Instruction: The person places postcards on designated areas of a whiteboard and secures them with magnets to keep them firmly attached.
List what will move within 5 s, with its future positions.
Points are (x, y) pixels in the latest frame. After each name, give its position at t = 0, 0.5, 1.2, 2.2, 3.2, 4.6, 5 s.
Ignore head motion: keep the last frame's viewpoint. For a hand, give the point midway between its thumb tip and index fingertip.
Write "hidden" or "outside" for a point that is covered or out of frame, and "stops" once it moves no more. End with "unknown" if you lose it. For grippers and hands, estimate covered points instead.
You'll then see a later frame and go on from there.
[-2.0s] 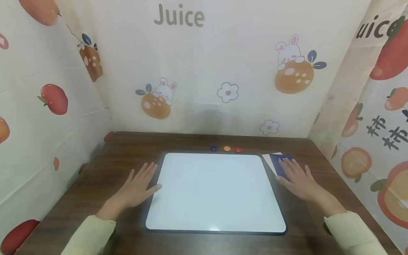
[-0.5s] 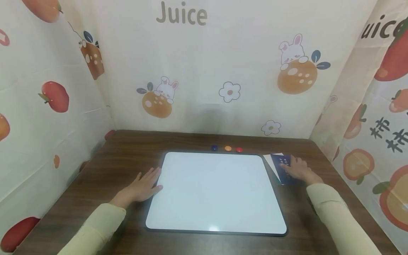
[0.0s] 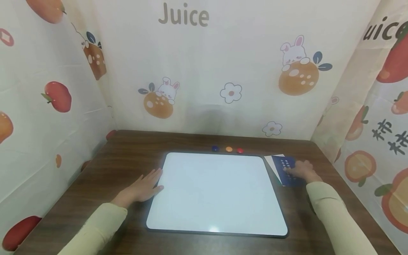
dark blue postcard: (289, 171) (289, 172) (291, 171) (292, 171) (287, 171) (273, 173) (269, 174)
right hand: (294, 169) (295, 168) (301, 168) (302, 166) (298, 167) (282, 169) (278, 170)

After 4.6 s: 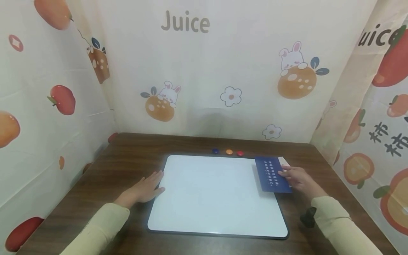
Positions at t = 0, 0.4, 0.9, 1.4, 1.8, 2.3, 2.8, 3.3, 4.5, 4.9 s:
dark blue postcard: (273, 175) (269, 176) (265, 178) (263, 181) (261, 183) (259, 184) stops
right hand: (282, 171) (278, 172) (273, 175) (273, 177) (271, 179) (269, 180) (270, 182) stops

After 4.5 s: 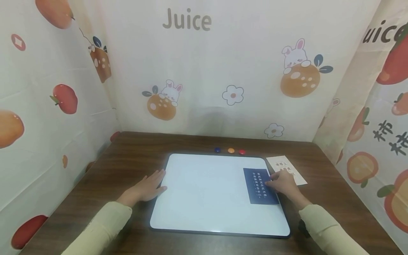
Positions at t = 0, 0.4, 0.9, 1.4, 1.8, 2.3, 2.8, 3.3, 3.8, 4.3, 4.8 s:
right hand: (271, 183) (271, 183) (270, 183) (271, 184) (272, 182) (269, 175) (265, 164) (261, 158) (253, 152) (247, 150) (242, 152)

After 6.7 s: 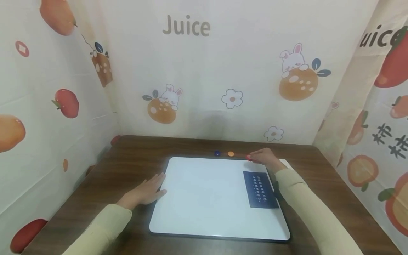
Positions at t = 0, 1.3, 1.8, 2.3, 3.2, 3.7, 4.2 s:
red round magnet: (249, 157) (256, 169) stops
right hand: (249, 157) (255, 170) (256, 171) (257, 169) (264, 167) (279, 165) (288, 166)

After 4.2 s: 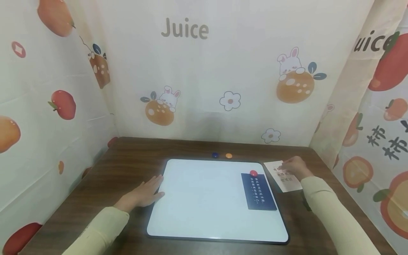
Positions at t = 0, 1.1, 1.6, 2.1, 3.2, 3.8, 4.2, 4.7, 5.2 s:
cream postcard: (283, 176) (286, 175) (287, 175) (289, 175) (282, 174) (273, 178) (266, 181) (258, 184) (251, 186)
right hand: (285, 168) (290, 173) (293, 173) (292, 172) (283, 172) (275, 173) (270, 175) (263, 179) (259, 182)

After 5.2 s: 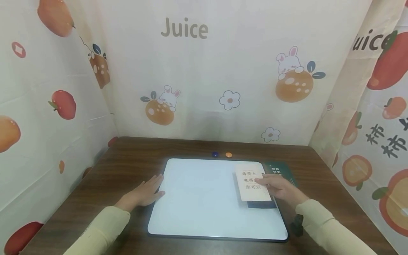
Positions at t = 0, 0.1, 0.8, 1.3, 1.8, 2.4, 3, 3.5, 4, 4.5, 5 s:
cream postcard: (252, 182) (251, 182) (243, 182) (237, 182) (232, 184) (229, 187) (227, 187) stops
right hand: (259, 181) (257, 180) (247, 178) (241, 178) (236, 180) (237, 182) (236, 182) (235, 184) stops

